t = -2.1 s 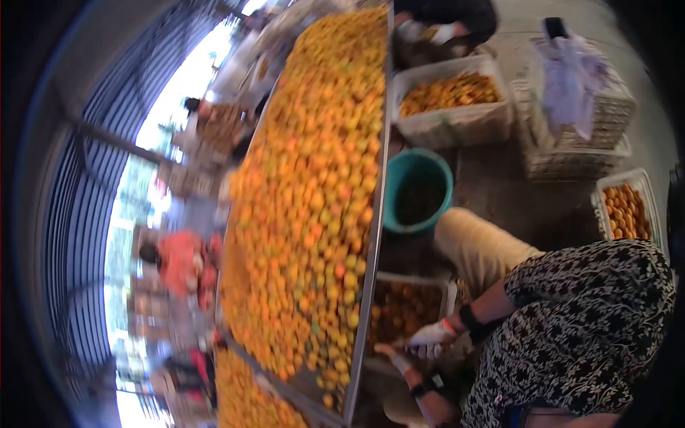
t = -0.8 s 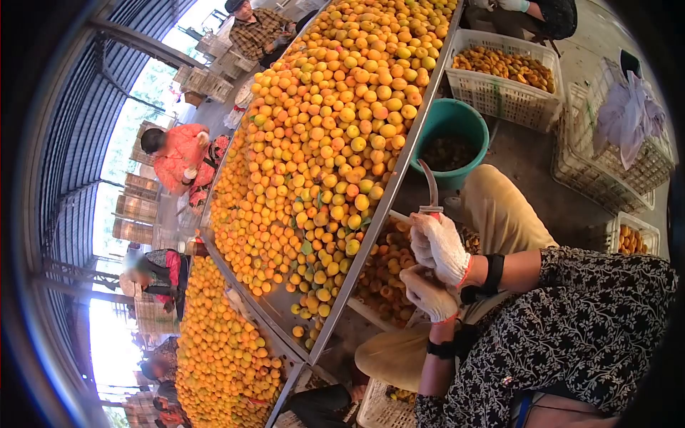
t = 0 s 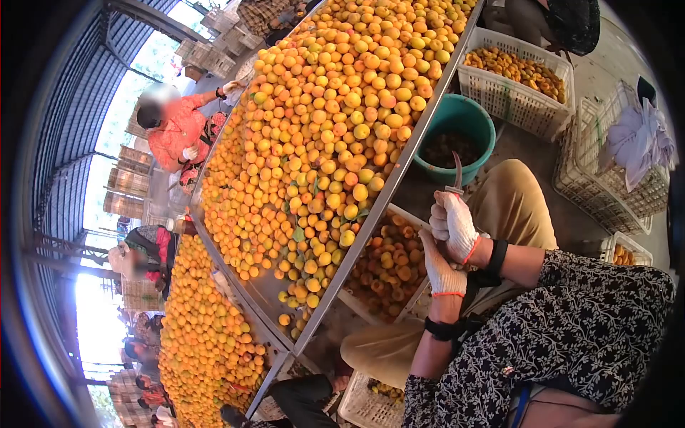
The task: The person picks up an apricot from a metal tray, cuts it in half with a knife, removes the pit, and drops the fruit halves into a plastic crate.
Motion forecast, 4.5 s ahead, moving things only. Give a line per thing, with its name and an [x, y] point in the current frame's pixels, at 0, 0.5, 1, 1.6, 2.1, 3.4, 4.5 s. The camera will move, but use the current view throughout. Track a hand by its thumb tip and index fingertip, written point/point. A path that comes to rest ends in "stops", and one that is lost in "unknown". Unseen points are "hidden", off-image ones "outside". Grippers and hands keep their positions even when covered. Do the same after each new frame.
curved knife with red handle: [455, 188] [488, 151] [467, 180] [451, 209] [452, 217] [428, 231] [417, 279]
orange apricot: [440, 246] [401, 258] hidden hidden hidden hidden hidden
orange apricot: hidden hidden hidden hidden hidden [265, 265] [388, 303]
left hand: [417, 236]/[436, 226] [409, 245]/[401, 246] [311, 310]/[315, 307] [377, 311]/[371, 307] [351, 296]/[345, 294] [275, 265]/[268, 264] [404, 304]/[383, 293]
right hand: [438, 194]/[448, 205] [470, 148]/[474, 161] [456, 180]/[464, 194] [440, 217]/[449, 230] [440, 223]/[449, 233] [419, 238]/[426, 247] [405, 298]/[401, 289]

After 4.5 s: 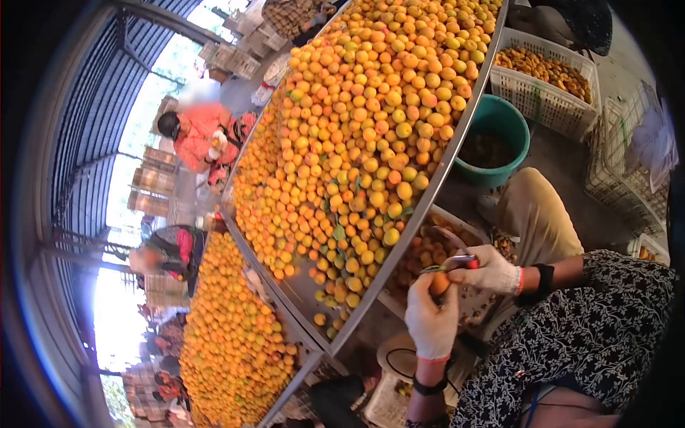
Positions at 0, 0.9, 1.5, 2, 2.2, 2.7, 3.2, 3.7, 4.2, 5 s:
curved knife with red handle: [462, 260] [505, 274] [497, 277] [488, 275] [488, 270] [489, 265] [490, 268] [470, 273] [444, 290] [496, 242]
orange apricot: [438, 284] [469, 287] [469, 281] [468, 269] [470, 265] [477, 261] [471, 261] [463, 281] [427, 288] [450, 298]
left hand: [452, 284]/[434, 274] [465, 298]/[457, 274] [469, 287]/[461, 270] [465, 269]/[469, 256] [472, 265]/[477, 249] [479, 267]/[475, 244] [474, 271]/[480, 250] [479, 278]/[473, 264] [419, 283]/[433, 277] [427, 293]/[454, 283]
right hand: [453, 278]/[448, 270] [516, 286]/[508, 286] [503, 288]/[502, 286] [491, 283]/[489, 284] [492, 280]/[489, 275] [499, 277]/[494, 279] [491, 279]/[488, 284] [479, 288]/[484, 291] [440, 296]/[456, 308] [471, 247]/[479, 263]

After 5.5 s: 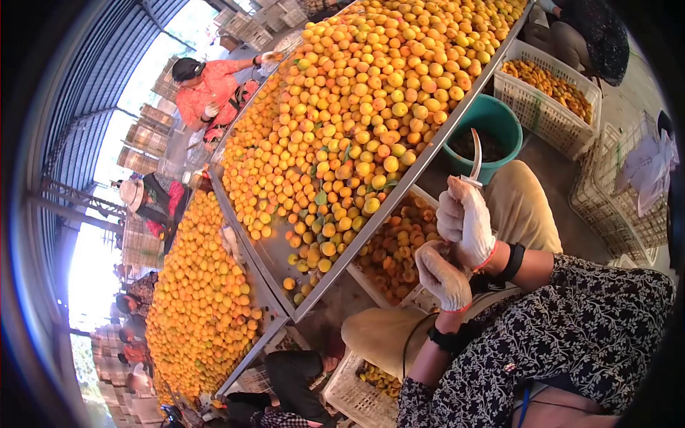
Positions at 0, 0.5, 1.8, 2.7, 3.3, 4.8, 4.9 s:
curved knife with red handle: [472, 181] [466, 188] [459, 176] [430, 209] [462, 236] [432, 237] [428, 232]
orange apricot: [449, 254] [451, 235] hidden hidden hidden hidden hidden
yellow-orange apricot with leaf: hidden hidden [309, 184] [373, 199] [428, 224] [410, 240] [400, 252]
left hand: [426, 251]/[440, 243] [438, 230]/[454, 229] [310, 187]/[310, 186] [365, 200]/[363, 189] [433, 223]/[422, 213] [396, 230]/[418, 237] [382, 242]/[408, 242]
right hand: [455, 178]/[464, 202] [449, 190]/[458, 203] [449, 178]/[453, 190] [429, 219]/[428, 221] [460, 248]/[459, 246] [424, 239]/[438, 256] [419, 238]/[428, 249]

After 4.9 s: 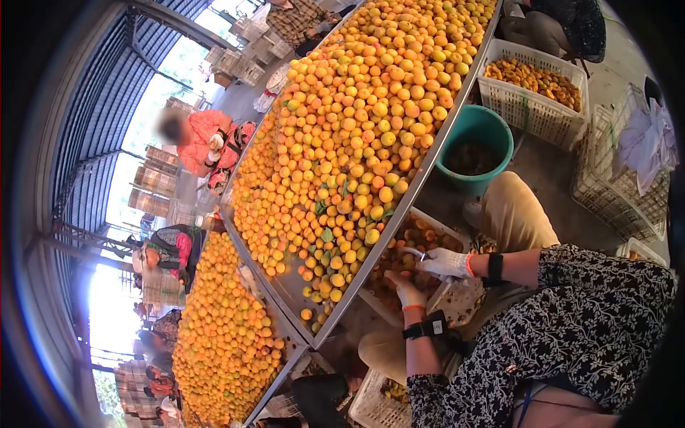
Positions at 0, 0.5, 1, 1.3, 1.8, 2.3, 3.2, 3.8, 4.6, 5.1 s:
curved knife with red handle: [424, 257] [414, 264] [426, 231] [438, 220] [434, 272] [444, 226] [481, 188] [453, 207] [479, 168] [480, 132]
yellow-orange apricot with leaf: [402, 276] [402, 270] [406, 283] [423, 280] [429, 270] [435, 261] [441, 266] [446, 256] hidden hidden
left hand: [385, 270]/[410, 266] [388, 268]/[410, 265] [393, 277]/[406, 271] [388, 275]/[420, 270] [424, 269]/[420, 263] [439, 263]/[439, 261] [416, 256]/[437, 253] [431, 255]/[441, 253] [446, 210]/[455, 213] [382, 234]/[369, 236]
right hand: [416, 264]/[426, 272] [410, 275]/[413, 269] [415, 245]/[410, 244] [418, 235]/[413, 235] [415, 274]/[408, 272] [432, 235]/[430, 235] [459, 200]/[458, 199] [437, 228]/[434, 227] [469, 158]/[476, 164] [465, 135]/[463, 135]

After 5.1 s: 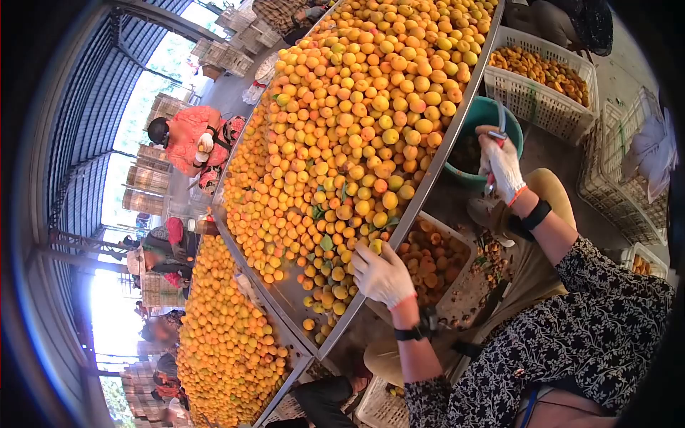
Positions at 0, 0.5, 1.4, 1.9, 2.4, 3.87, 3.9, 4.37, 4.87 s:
curved knife with red handle: [499, 136] [454, 274] [466, 292] [463, 288] [460, 285] [439, 283] [439, 284] [442, 292] [450, 293]
yellow apricot: [376, 246] [387, 277] [444, 288] [446, 281] [451, 289] [425, 285] [425, 285] [427, 291] [435, 295]
left hand: [387, 246]/[373, 248] [379, 283]/[378, 262] [444, 295]/[438, 279] [446, 284]/[459, 267] [445, 288]/[459, 276] [429, 290]/[426, 270] [420, 292]/[425, 270] [420, 296]/[425, 275] [424, 296]/[436, 276]
right hand: [483, 139]/[479, 137] [455, 283]/[450, 283] [467, 305]/[468, 298] [463, 299]/[466, 292] [464, 293]/[470, 307] [438, 294]/[446, 298] [438, 295]/[445, 295] [444, 305]/[450, 312] [454, 303]/[468, 315]

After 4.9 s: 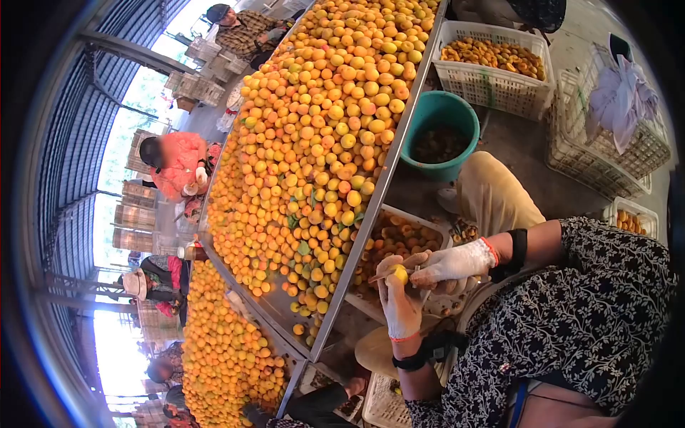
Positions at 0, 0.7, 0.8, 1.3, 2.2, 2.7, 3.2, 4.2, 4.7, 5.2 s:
curved knife with red handle: [411, 270] [417, 274] [415, 276] [400, 275] [418, 256] [405, 208] [410, 220] [418, 254] [418, 209] [430, 216]
yellow apricot: [398, 275] [407, 273] [405, 276] [394, 281] [401, 284] [408, 275] hidden hidden [415, 266] [416, 269]
left hand: [386, 277]/[398, 258] [404, 268]/[406, 266] [393, 267]/[410, 271] [378, 277]/[398, 269] [382, 284]/[385, 272] [422, 273]/[396, 266] [405, 260]/[410, 251] [393, 270]/[399, 262] [396, 263]/[409, 262] [394, 268]/[405, 255]
right hand: [416, 278]/[434, 290] [413, 280]/[424, 293] [412, 284]/[421, 299] [399, 279]/[413, 285] [387, 265]/[402, 269] [390, 217]/[400, 232] [393, 232]/[403, 243] [391, 260]/[401, 262] [398, 216]/[406, 232] [402, 216]/[407, 229]

